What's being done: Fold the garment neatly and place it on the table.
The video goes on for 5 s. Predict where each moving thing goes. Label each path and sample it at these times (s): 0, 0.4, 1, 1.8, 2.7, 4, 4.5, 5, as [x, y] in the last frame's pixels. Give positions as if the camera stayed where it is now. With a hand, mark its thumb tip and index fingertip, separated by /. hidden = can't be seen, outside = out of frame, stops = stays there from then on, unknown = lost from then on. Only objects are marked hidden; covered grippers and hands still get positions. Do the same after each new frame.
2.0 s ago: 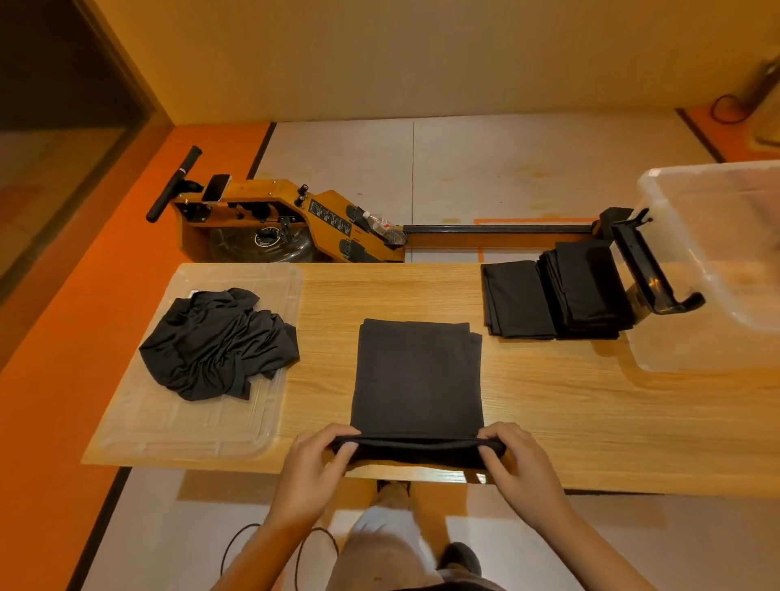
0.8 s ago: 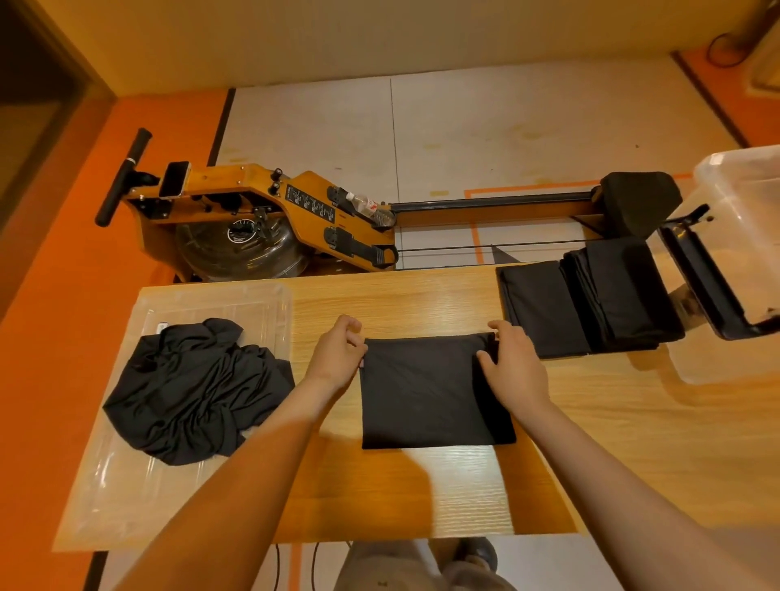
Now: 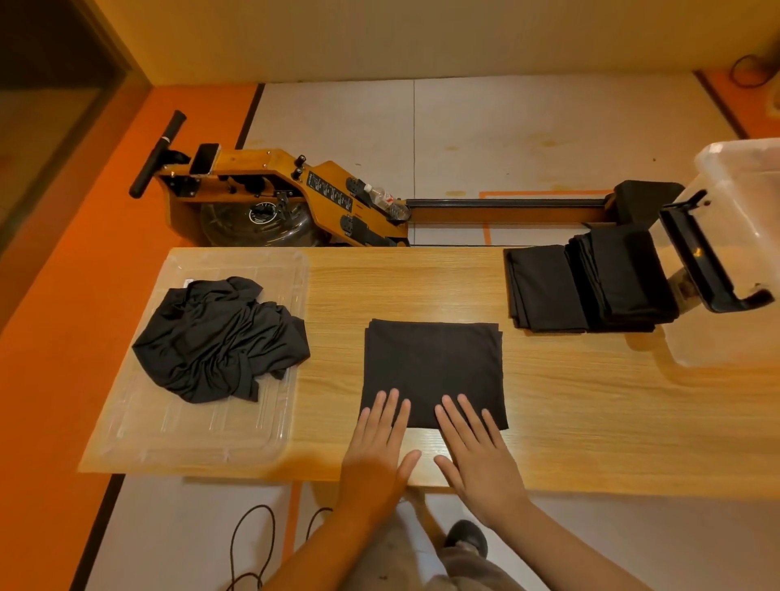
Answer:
black garment: [434, 372] [433, 386] [425, 395] [429, 407] [428, 363] [442, 411] [443, 395] [435, 395]
left hand: [417, 454]/[402, 406] [382, 376]/[374, 351] [430, 470]/[416, 406] [388, 473]/[397, 461] [392, 297]/[384, 280] [401, 460]/[415, 441] [406, 365]/[403, 360] [432, 398]/[422, 371]
right hand: [438, 447]/[444, 410] [419, 429]/[417, 407] [415, 474]/[424, 412] [470, 471]/[452, 461] [482, 291]/[488, 270] [474, 463]/[461, 448] [478, 364]/[478, 363] [443, 402]/[439, 374]

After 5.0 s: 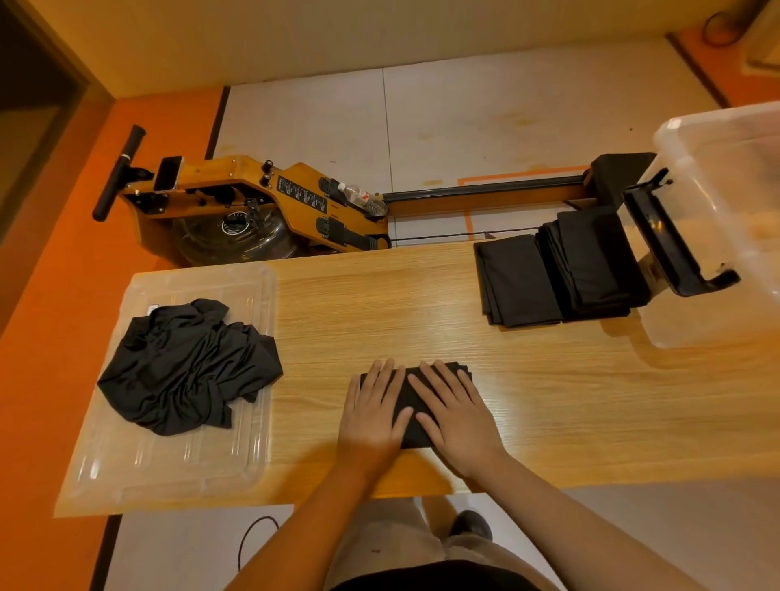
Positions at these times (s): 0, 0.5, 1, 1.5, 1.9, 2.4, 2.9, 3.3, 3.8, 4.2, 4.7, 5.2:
black garment: [412, 402] [417, 405] [425, 430] [417, 347] [416, 363] [418, 370] [445, 334] [519, 272] [528, 274] [529, 271] [519, 275] [519, 275]
left hand: [409, 406]/[398, 378] [404, 398]/[399, 371] [413, 408]/[409, 390] [383, 385]/[401, 360] [386, 382]/[389, 362] [394, 369]/[371, 346] [423, 303]/[416, 301] [508, 226]/[504, 222] [497, 230]/[498, 214] [505, 243]/[506, 216] [517, 272]/[532, 246] [499, 274]/[501, 229]
right hand: [419, 409]/[415, 380] [427, 401]/[429, 375] [432, 409]/[433, 390] [443, 389]/[431, 367] [436, 381]/[435, 371] [444, 356]/[449, 335] [472, 343]/[477, 337] [535, 295]/[545, 290] [547, 308]/[554, 311] [535, 311]/[547, 304] [499, 296]/[521, 268] [504, 318]/[519, 291]

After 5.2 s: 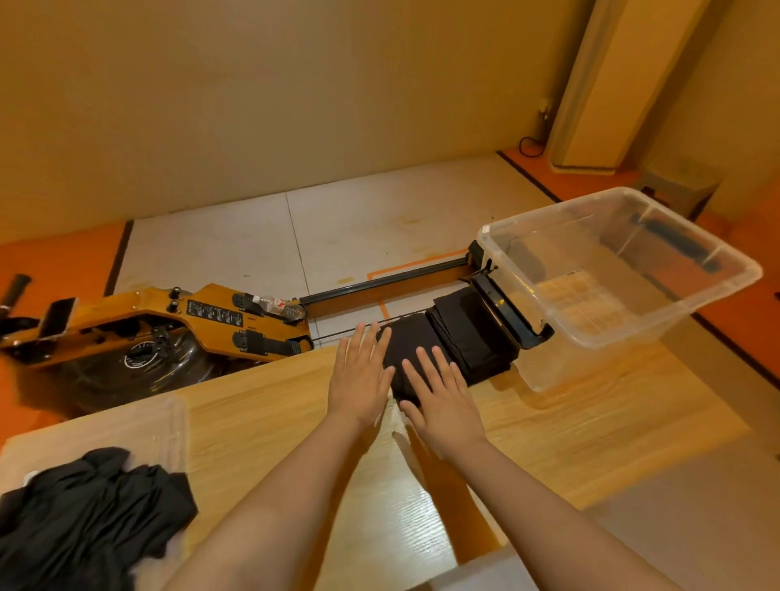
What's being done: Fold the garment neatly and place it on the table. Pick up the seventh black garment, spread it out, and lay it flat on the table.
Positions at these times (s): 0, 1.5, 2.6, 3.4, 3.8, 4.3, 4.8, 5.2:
black sleeveless V-neck top: [93, 520] [162, 504] [296, 355] [322, 414] [328, 416] [326, 424] [324, 426] [312, 418]
left hand: [391, 360]/[384, 322] [25, 508]/[30, 496] [38, 292]/[58, 321] [248, 448]/[205, 447] [262, 480]/[245, 493] [226, 518]/[233, 512] [228, 523]/[222, 513] [329, 488]/[327, 486]
right hand: [403, 398]/[413, 370] [153, 462]/[152, 470] [267, 229]/[259, 227] [335, 425]/[348, 395] [328, 448]/[349, 438] [352, 511]/[361, 513] [323, 476]/[342, 470] [311, 466]/[320, 474]

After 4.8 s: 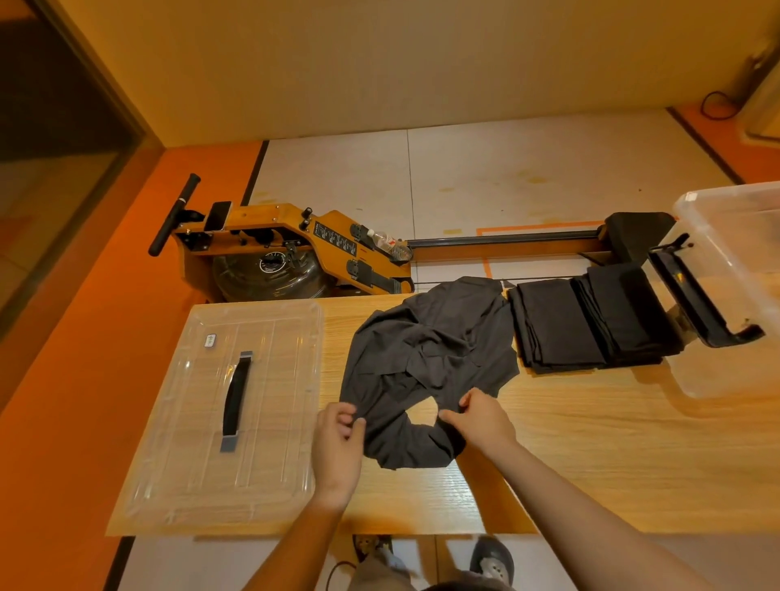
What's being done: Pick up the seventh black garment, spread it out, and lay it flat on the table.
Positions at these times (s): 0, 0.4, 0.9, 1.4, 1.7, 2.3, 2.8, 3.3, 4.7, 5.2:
black sleeveless V-neck top: [427, 366] [422, 355] [434, 345] [437, 356] [422, 369] [421, 319] [447, 291] [408, 284] [442, 297] [450, 328]
left hand: [361, 419]/[358, 410] [459, 420]/[454, 418] [468, 374]/[467, 375] [443, 335]/[442, 300] [420, 334]/[412, 296] [397, 260]/[405, 255] [431, 199]/[439, 177] [279, 133]/[285, 125] [433, 191]/[415, 139] [435, 201]/[447, 207]
right hand: [442, 408]/[459, 409] [445, 396]/[454, 406] [466, 356]/[458, 365] [468, 346]/[445, 355] [437, 326]/[403, 335] [437, 210]/[426, 192] [467, 145]/[453, 136] [469, 284]/[478, 290] [442, 178]/[437, 172] [436, 155]/[391, 201]

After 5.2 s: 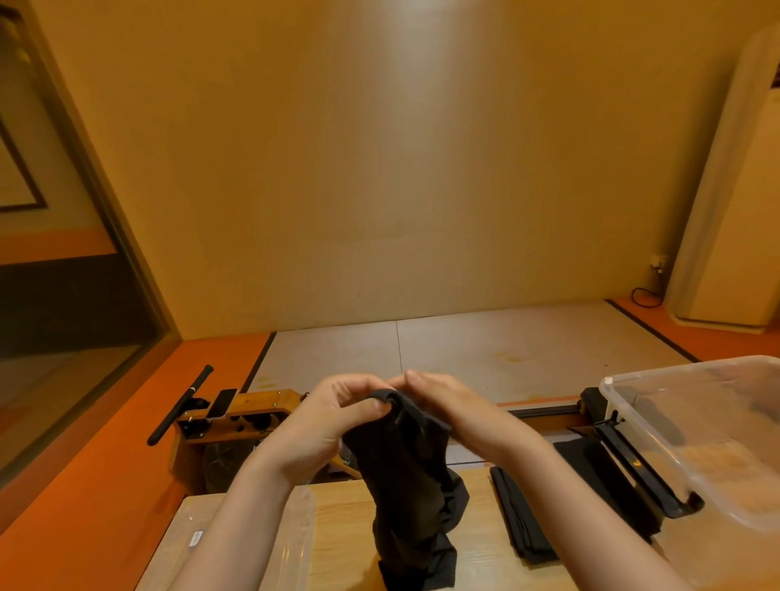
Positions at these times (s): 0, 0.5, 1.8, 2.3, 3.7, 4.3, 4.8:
black sleeveless V-neck top: [411, 487] [386, 478] [418, 382] [495, 352] outside [368, 324] [342, 379]
left hand: [393, 403]/[402, 405] [349, 361]/[362, 355] [279, 195]/[280, 196] [308, 176]/[317, 179] [174, 178]/[186, 198] [266, 136]/[266, 153] [226, 112]/[228, 128]
right hand: [396, 374]/[372, 399] [412, 329]/[416, 352] [501, 168]/[519, 185] [517, 176]/[512, 174] [515, 110]/[506, 111] [474, 98]/[472, 92] [513, 68]/[512, 64]

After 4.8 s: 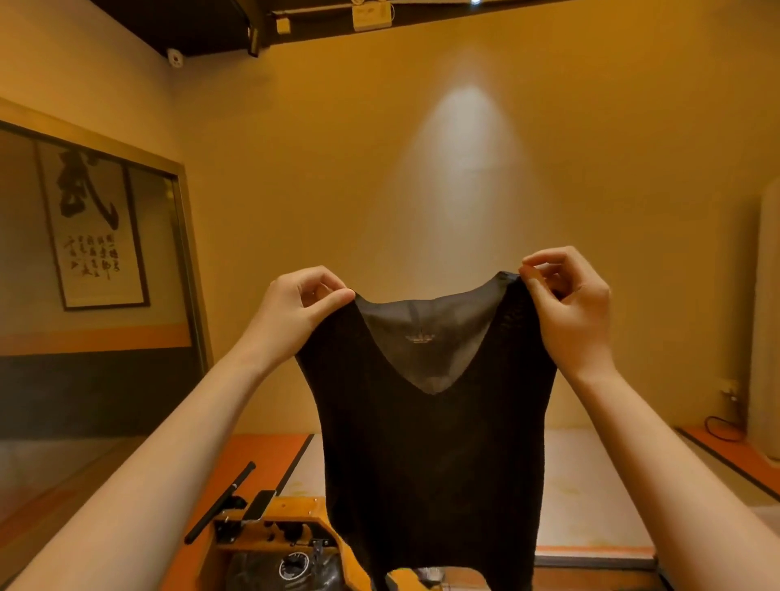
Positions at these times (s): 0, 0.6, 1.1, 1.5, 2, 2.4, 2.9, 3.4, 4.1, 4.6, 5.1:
black sleeveless V-neck top: [433, 451] outside [448, 565] outside outside outside outside outside outside outside outside
left hand: [352, 290]/[350, 297] [324, 323]/[323, 331] [388, 421]/[385, 428] [411, 534]/[396, 506] outside outside outside outside outside outside [270, 580]/[273, 578]
right hand: [524, 270]/[523, 268] [583, 284]/[584, 281] [495, 409]/[496, 411] [466, 518]/[472, 503] outside outside outside outside outside outside [577, 583]/[579, 575]

